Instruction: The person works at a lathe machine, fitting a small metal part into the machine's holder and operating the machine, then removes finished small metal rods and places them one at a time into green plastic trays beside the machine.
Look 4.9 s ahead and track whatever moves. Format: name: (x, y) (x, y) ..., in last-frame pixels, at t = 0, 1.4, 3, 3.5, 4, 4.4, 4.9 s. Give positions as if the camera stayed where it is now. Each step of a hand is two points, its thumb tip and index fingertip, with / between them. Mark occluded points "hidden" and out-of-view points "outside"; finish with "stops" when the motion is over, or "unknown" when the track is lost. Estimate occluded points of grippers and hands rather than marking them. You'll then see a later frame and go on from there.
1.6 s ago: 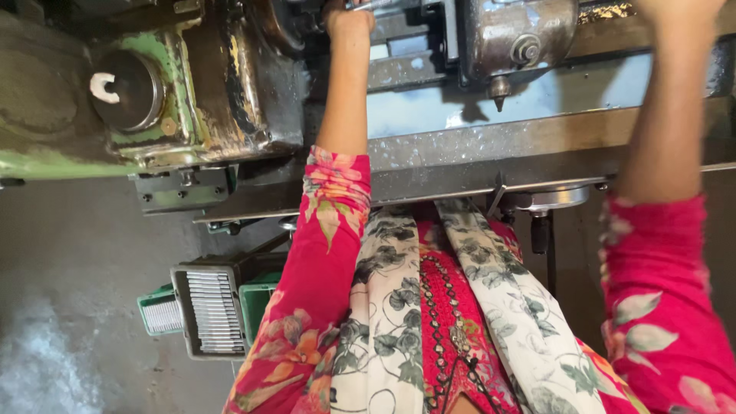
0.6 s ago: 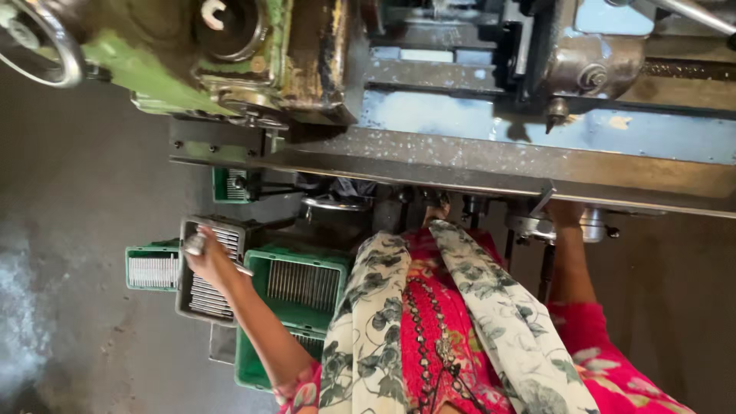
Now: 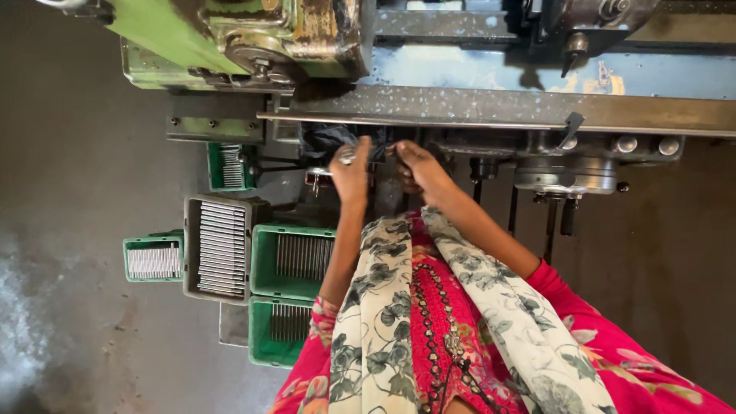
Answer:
small steel rod: (347, 159) (377, 200) hidden hidden hidden hidden hidden
small steel rod: hidden hidden hidden hidden hidden (335, 294) (392, 194)
metal drive collar: (346, 155) (377, 198) (483, 217) (496, 209) (532, 210) (477, 203) (402, 176)
left hand: (364, 140)/(365, 152) (400, 180)/(381, 195) unknown
right hand: (402, 147)/(392, 157) (409, 171)/(406, 186) (492, 214)/(497, 211) (505, 208)/(511, 204) (542, 207)/(550, 202) (490, 201)/(493, 198) (419, 178)/(423, 177)

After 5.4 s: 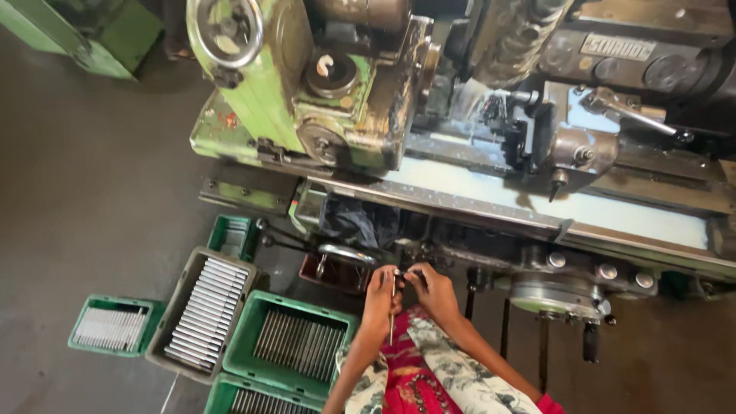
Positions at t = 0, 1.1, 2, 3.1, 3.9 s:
small steel rod: (392, 313) (388, 305) (442, 218) (485, 162) (481, 110)
metal drive collar: (398, 276) (393, 265) (437, 185) (487, 125) (453, 97)
steel tailstock lever with black knob: (638, 118) (638, 118) (638, 118) (638, 118) (627, 135)
left hand: (389, 272)/(395, 271) (394, 262)/(395, 266) (452, 184)/(450, 197) (503, 120)/(491, 139) (468, 73)/(468, 82)
right hand: (409, 275)/(413, 271) (409, 269)/(412, 263) (481, 184)/(492, 178) (608, 137)/(609, 143) (650, 151)/(659, 148)

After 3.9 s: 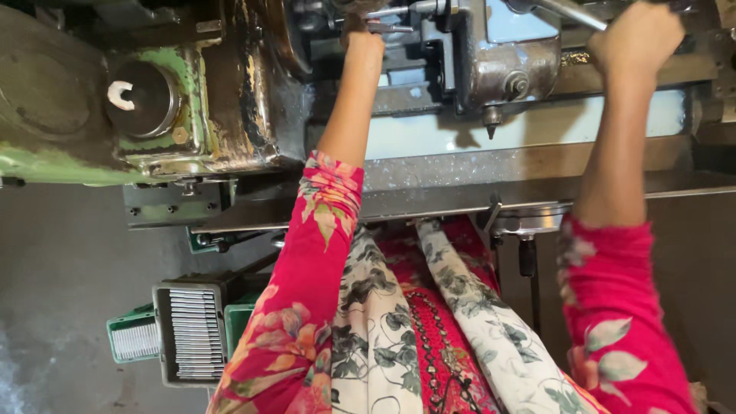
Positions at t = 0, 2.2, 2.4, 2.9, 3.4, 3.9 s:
small steel rod: (385, 12) (361, 60) (359, 70) (216, 240) (309, 254) (317, 269)
metal drive collar: hidden (335, 46) (325, 55) (212, 237) (304, 256) (313, 276)
left hand: outside (334, 15)/(336, 14) (330, 27)/(333, 27) (228, 219)/(226, 221) (327, 238)/(324, 242) (337, 246)/(327, 261)
right hand: (610, 33)/(620, 25) (723, 135)/(722, 123) (597, 207)/(603, 203) (480, 175)/(487, 166) (359, 237)/(357, 247) (360, 234)/(355, 246)

